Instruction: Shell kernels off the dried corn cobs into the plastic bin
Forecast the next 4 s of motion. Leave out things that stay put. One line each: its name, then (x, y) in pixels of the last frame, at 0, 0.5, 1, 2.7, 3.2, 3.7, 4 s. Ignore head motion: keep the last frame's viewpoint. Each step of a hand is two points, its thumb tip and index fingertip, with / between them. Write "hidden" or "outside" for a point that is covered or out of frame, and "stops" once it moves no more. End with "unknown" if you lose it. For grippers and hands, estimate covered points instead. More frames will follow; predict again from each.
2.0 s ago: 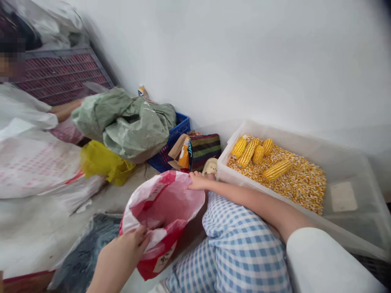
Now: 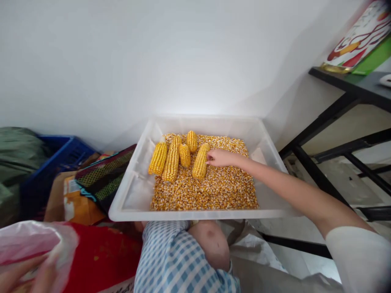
long yellow corn cob: (201, 161) (209, 167) (239, 200) stops
long yellow corn cob: (171, 164) (171, 164) (171, 164) (171, 164) (180, 151) (200, 136) (169, 155)
medium thick yellow corn cob: (158, 158) (158, 162) (159, 153) (157, 162) (166, 165) (178, 169) (178, 169)
short yellow corn cob: (185, 155) (185, 155) (184, 154) (231, 165) stops
right hand: (208, 163)/(208, 162) (219, 163)/(209, 160) (179, 162)/(188, 150) (167, 188)/(157, 190) (189, 168)/(183, 159) (207, 135)/(213, 127) (198, 144)/(195, 136)

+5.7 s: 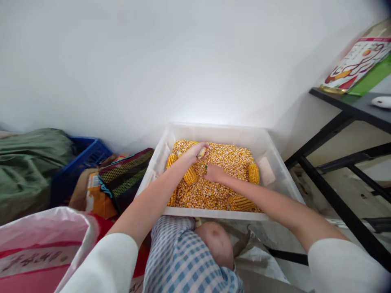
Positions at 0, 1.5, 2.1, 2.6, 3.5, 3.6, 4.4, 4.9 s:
small partly shelled corn cob: (201, 152) (192, 158) (205, 161) (207, 135) (201, 142) stops
small green-handled screwdriver: (206, 168) (228, 163) (247, 164) (221, 127) (213, 152) (215, 152) (210, 152) (209, 155)
left hand: (209, 144)/(210, 149) (199, 149)/(195, 148) (205, 151)/(208, 155) (205, 127)/(210, 129) (202, 130)/(207, 138) (203, 130)/(208, 138) (201, 132)/(206, 138) (203, 133)/(206, 140)
right hand: (205, 176)/(207, 170) (222, 158)/(222, 164) (244, 163)/(242, 164) (222, 133)/(217, 135) (212, 153)/(207, 154) (213, 152)/(208, 154) (213, 154)/(211, 161) (211, 157)/(210, 166)

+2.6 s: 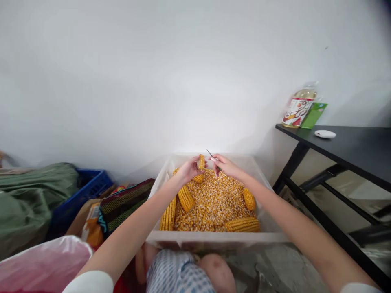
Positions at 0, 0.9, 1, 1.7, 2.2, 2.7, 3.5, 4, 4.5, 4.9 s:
small partly shelled corn cob: (201, 163) (197, 169) (197, 169) (195, 170) (197, 171) (202, 177) (194, 170) (195, 171) (198, 175) (197, 174)
small green-handled screwdriver: (212, 156) (207, 176) (208, 176) (203, 176) (203, 179) (205, 187) (202, 178) (201, 178) (202, 183) (200, 191)
left hand: (200, 156)/(204, 158) (197, 159)/(202, 165) (197, 159)/(202, 165) (196, 160)/(200, 165) (198, 162)/(201, 167) (207, 174)/(205, 179) (195, 161)/(197, 166) (197, 163)/(197, 168) (201, 167)/(200, 173) (200, 166)/(199, 171)
right hand: (213, 160)/(209, 162) (205, 177)/(201, 179) (206, 177)/(202, 179) (206, 178)/(205, 184) (205, 180)/(204, 189) (207, 189)/(207, 195) (204, 179)/(203, 187) (203, 179)/(201, 187) (203, 185)/(202, 193) (201, 194)/(203, 202)

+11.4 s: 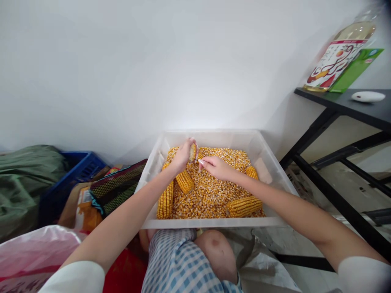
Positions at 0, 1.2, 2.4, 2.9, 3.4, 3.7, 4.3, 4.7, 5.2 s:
small partly shelled corn cob: (193, 151) hidden (196, 156) (200, 160) (192, 153) (195, 154) (195, 158) (198, 160) (193, 151)
small green-handled screwdriver: (200, 161) (201, 159) (202, 164) (204, 169) (203, 160) (204, 154) (204, 156) (206, 162) (204, 153)
right hand: (201, 163)/(201, 171) (202, 162)/(203, 170) (203, 167)/(203, 173) (204, 173)/(204, 178) (204, 162)/(206, 171) (205, 155)/(205, 163) (205, 159)/(205, 167) (205, 169)/(206, 177) (205, 154)/(204, 164)

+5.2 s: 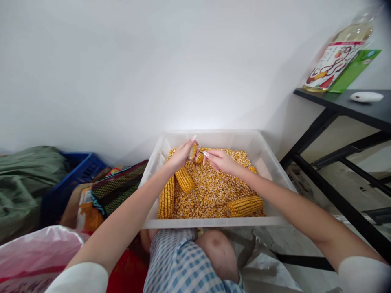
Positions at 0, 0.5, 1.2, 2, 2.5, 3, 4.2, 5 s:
small partly shelled corn cob: (193, 151) (194, 155) (197, 159) (194, 157) (194, 155) (194, 156) (194, 154) (194, 158)
small green-handled screwdriver: (205, 153) (206, 156) (208, 161) (208, 160) (206, 159) (207, 159) (209, 159) (204, 157)
left hand: (194, 140)/(200, 147) (197, 145)/(202, 153) (202, 147)/(205, 161) (199, 145)/(201, 153) (195, 142)/(197, 148) (196, 144)/(198, 149) (196, 143)/(199, 156) (200, 145)/(202, 154)

